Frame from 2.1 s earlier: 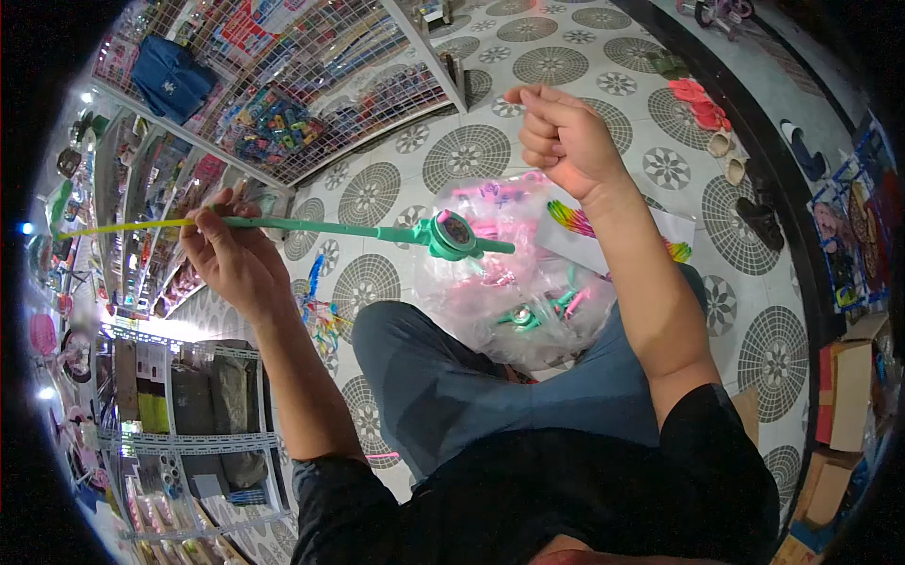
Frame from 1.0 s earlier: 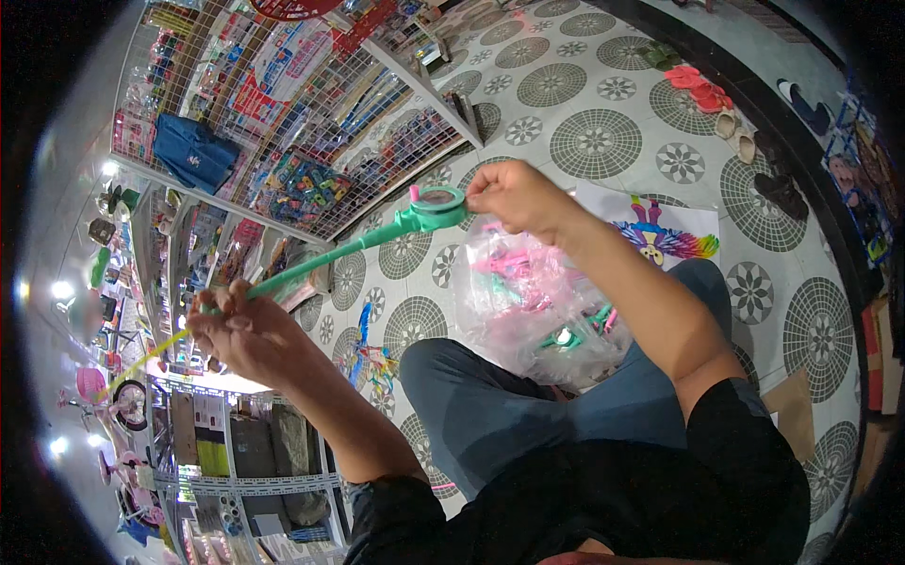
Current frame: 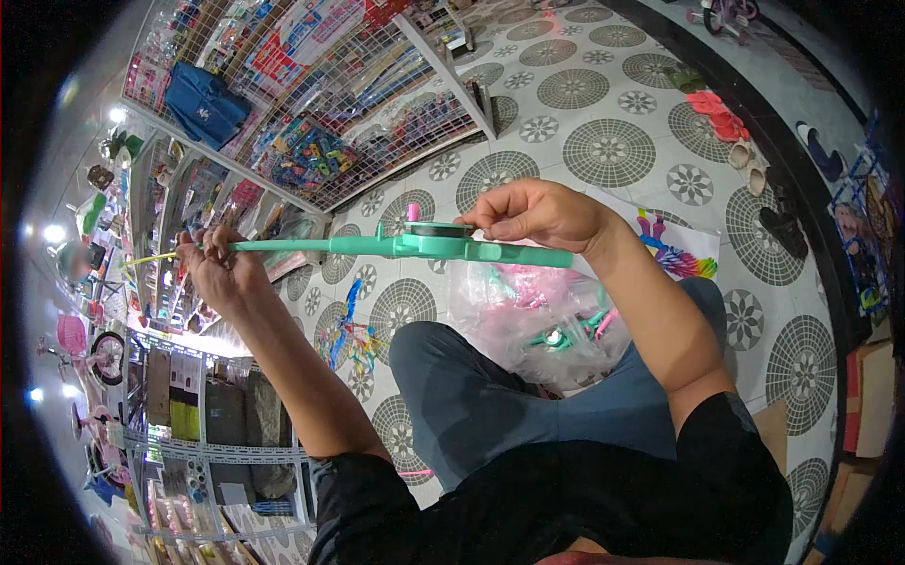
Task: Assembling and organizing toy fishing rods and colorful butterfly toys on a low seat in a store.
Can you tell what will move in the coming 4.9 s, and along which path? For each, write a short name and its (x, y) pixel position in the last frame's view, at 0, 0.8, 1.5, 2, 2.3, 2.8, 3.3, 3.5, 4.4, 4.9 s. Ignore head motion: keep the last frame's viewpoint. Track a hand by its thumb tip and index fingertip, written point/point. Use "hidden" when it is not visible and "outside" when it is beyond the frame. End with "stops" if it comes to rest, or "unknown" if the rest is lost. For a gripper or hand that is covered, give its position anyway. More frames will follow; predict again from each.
mint green toy fishing rod with yellow tip: (353, 246) (363, 239) (375, 243) (365, 223) (370, 224) (375, 242) (382, 238) (383, 237) (397, 246) (399, 236)
left hand: (175, 250)/(183, 233) (229, 244)/(235, 238) (224, 249)/(234, 245) (212, 254)/(219, 251) (210, 244)/(217, 247) (247, 231)/(258, 234) (277, 228)/(282, 226) (277, 231)/(285, 230) (292, 221)/(300, 222) (277, 235)/(289, 237)
right hand: (493, 235)/(493, 235) (508, 214)/(508, 225) (518, 231)/(520, 230) (502, 171)/(496, 173) (498, 187)/(485, 175) (501, 190)/(482, 188) (489, 190)/(470, 181) (489, 187)/(469, 178) (492, 183)/(474, 181) (487, 200)/(472, 195)

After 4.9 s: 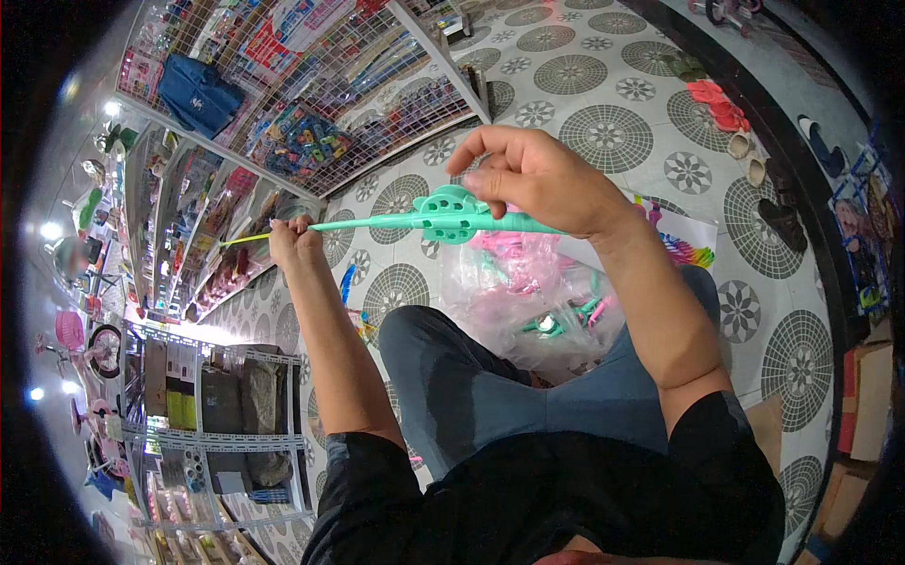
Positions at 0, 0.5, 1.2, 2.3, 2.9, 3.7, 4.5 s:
mint green toy fishing rod with yellow tip: (390, 220) (390, 214) (388, 234) (451, 277) (461, 264) (450, 251) (447, 259)
left hand: (268, 221)/(279, 223) (258, 222)/(268, 226) (280, 213)/(288, 217) (342, 232)/(349, 237) (346, 235)/(351, 237) (335, 249)/(340, 250) (332, 248)/(338, 252)
right hand: (470, 182)/(455, 177) (487, 169)/(471, 163) (492, 172)/(466, 164) (436, 266)/(419, 268) (439, 274)/(428, 271) (490, 327)/(482, 307) (494, 331)/(484, 321)

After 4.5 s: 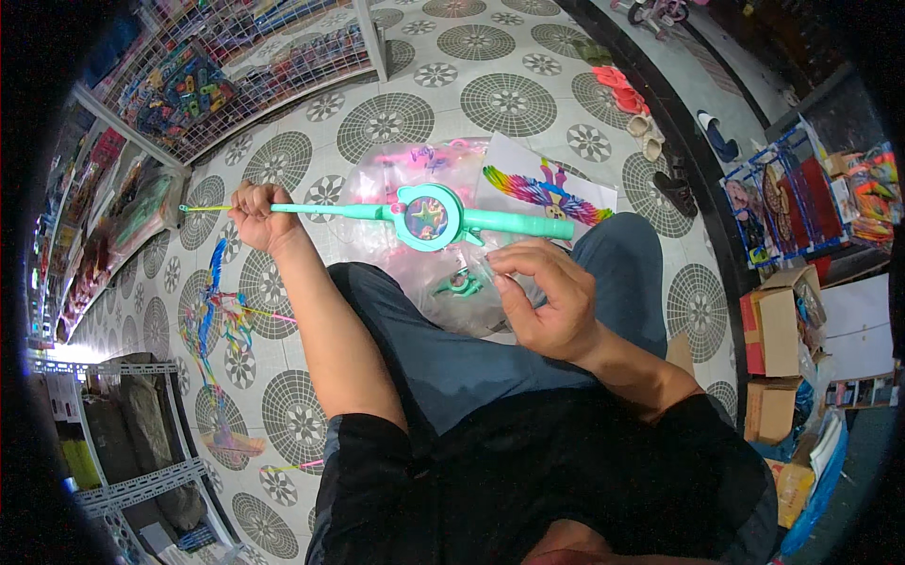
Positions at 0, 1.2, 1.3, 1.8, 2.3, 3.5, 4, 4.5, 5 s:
mint green toy fishing rod with yellow tip: (368, 212) outside outside outside outside (475, 12) (431, 38) (439, 41) (451, 25)
left hand: (222, 206)/(235, 206) (468, 105)/(470, 97) (463, 100)/(477, 92) (475, 99)/(479, 99) (495, 106)/(499, 114) (478, 106)/(484, 114) (469, 93)/(478, 104) (476, 102)/(483, 113) (481, 123)/(497, 97)
right hand: (505, 277)/(504, 263) (494, 118)/(499, 87) (499, 118)/(502, 85) (515, 126)/(522, 94) (519, 125)/(529, 93) (539, 119)/(508, 108) (545, 121)/(486, 123) (539, 121)/(488, 120) (546, 118)/(499, 115)

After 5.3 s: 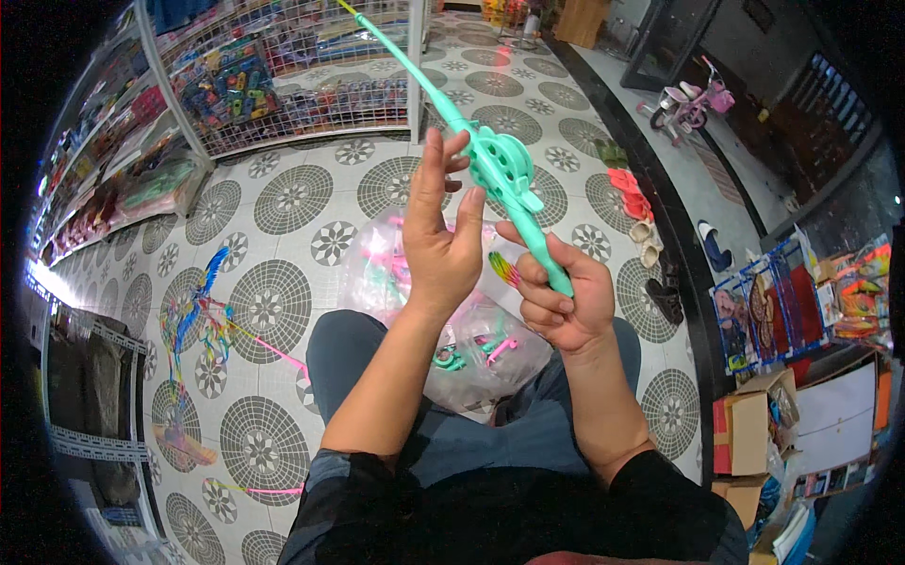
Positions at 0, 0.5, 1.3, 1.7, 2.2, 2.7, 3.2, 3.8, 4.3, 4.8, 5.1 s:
mint green toy fishing rod with yellow tip: (450, 113) (460, 146) (458, 192) (480, 222) (463, 216) (466, 170) (471, 139) (465, 115) (496, 107) (534, 101) (542, 98)
left hand: (477, 191)/(427, 130) (514, 229)/(535, 181) (256, 174)/(217, 169) (192, 217)/(205, 208) (221, 196)/(202, 201) (368, 197)/(301, 164) (119, 311)/(92, 345) (459, 194)/(464, 188) (539, 259)/(547, 253) (547, 315)/(563, 303) (550, 347)/(570, 293)
right hand: (556, 236)/(505, 229) (550, 241)/(509, 239) (583, 271)/(538, 267) (587, 277)/(569, 243) (572, 276)/(564, 239) (567, 265)/(560, 225) (574, 250)/(578, 211) (549, 249)/(557, 207) (558, 240)/(565, 204) (578, 232)/(579, 200) (584, 230)/(586, 198)

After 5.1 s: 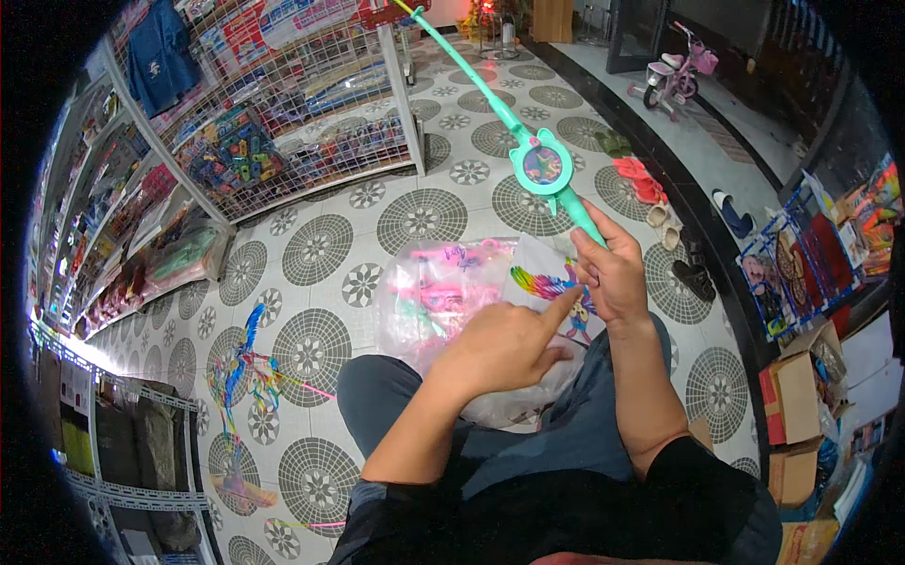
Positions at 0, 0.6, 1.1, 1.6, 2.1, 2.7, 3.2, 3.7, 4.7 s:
mint green toy fishing rod with yellow tip: (509, 117) (581, 104) (576, 98) (465, 160) (479, 253) (513, 271) (523, 329) (562, 327) (573, 325)
left hand: (563, 352)/(574, 297) (470, 476)/(484, 467) (318, 469)/(308, 450) (502, 264)/(483, 214) (280, 235)/(313, 226) (313, 269)/(348, 288) (500, 259)/(485, 287) (432, 283)/(420, 290) (191, 386)/(195, 395)
right hand: (576, 234)/(575, 202) (619, 215)/(615, 190) (623, 218)/(617, 187) (598, 263)/(577, 223) (611, 285)/(587, 255) (620, 271)/(601, 257) (524, 284)/(497, 289) (531, 245)/(517, 248) (548, 234)/(543, 243)

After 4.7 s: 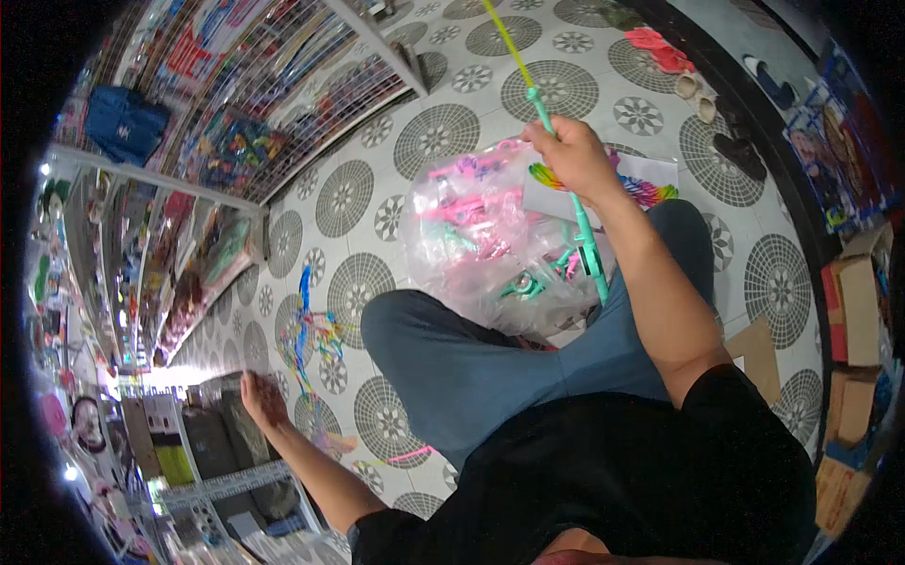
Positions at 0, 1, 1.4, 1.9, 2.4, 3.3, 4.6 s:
mint green toy fishing rod with yellow tip: (584, 226) (571, 246) (551, 252) (543, 270) (538, 271) (530, 277) (517, 264)
left hand: (246, 369)/(251, 375) (399, 194)/(402, 207) (499, 229)/(508, 218) (453, 199)/(464, 192) (431, 201)/(439, 195) (411, 197)/(417, 193) (448, 215)/(454, 208)
right hand: (530, 129)/(531, 140) (502, 161)/(500, 174) (491, 171)/(486, 181) (472, 205)/(455, 166) (472, 211)/(451, 177) (456, 232)/(462, 242) (466, 198)/(464, 210)

